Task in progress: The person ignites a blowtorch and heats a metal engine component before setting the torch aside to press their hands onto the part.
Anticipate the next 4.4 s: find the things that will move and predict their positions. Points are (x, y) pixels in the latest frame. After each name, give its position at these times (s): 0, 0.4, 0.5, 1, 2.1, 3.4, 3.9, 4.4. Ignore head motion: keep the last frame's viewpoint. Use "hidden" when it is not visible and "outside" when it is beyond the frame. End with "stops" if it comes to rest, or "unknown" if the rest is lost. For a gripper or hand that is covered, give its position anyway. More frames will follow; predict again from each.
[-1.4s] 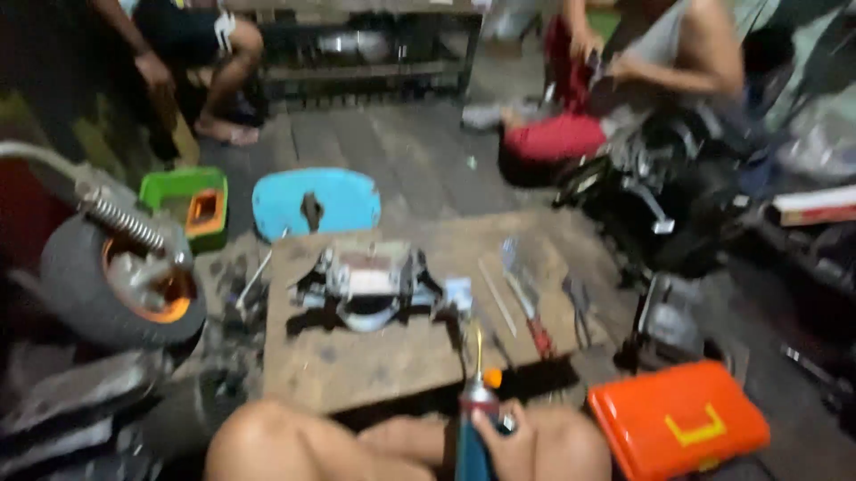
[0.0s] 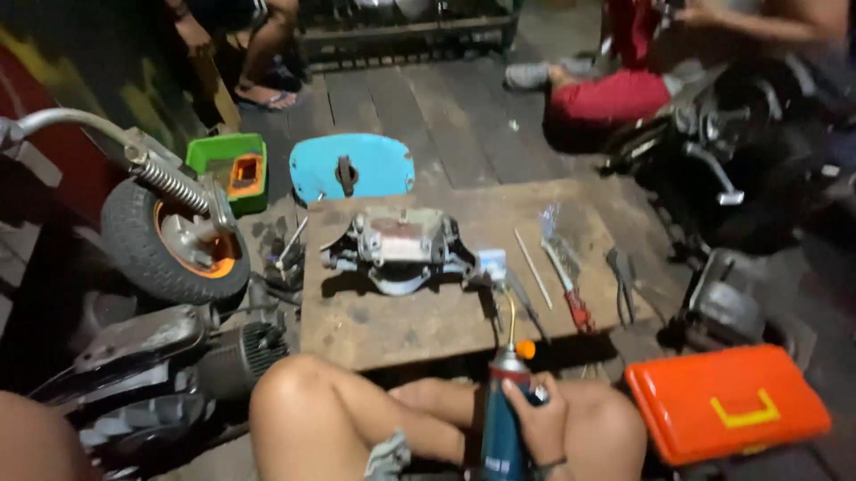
blue gas canister blowtorch: (506, 408) (507, 418) (505, 423) (501, 420) (501, 426) (500, 426) (504, 422) (502, 430)
small dark lighter: (538, 395) (539, 399) (536, 404) (530, 403) (530, 405) (530, 410) (533, 401) (531, 412)

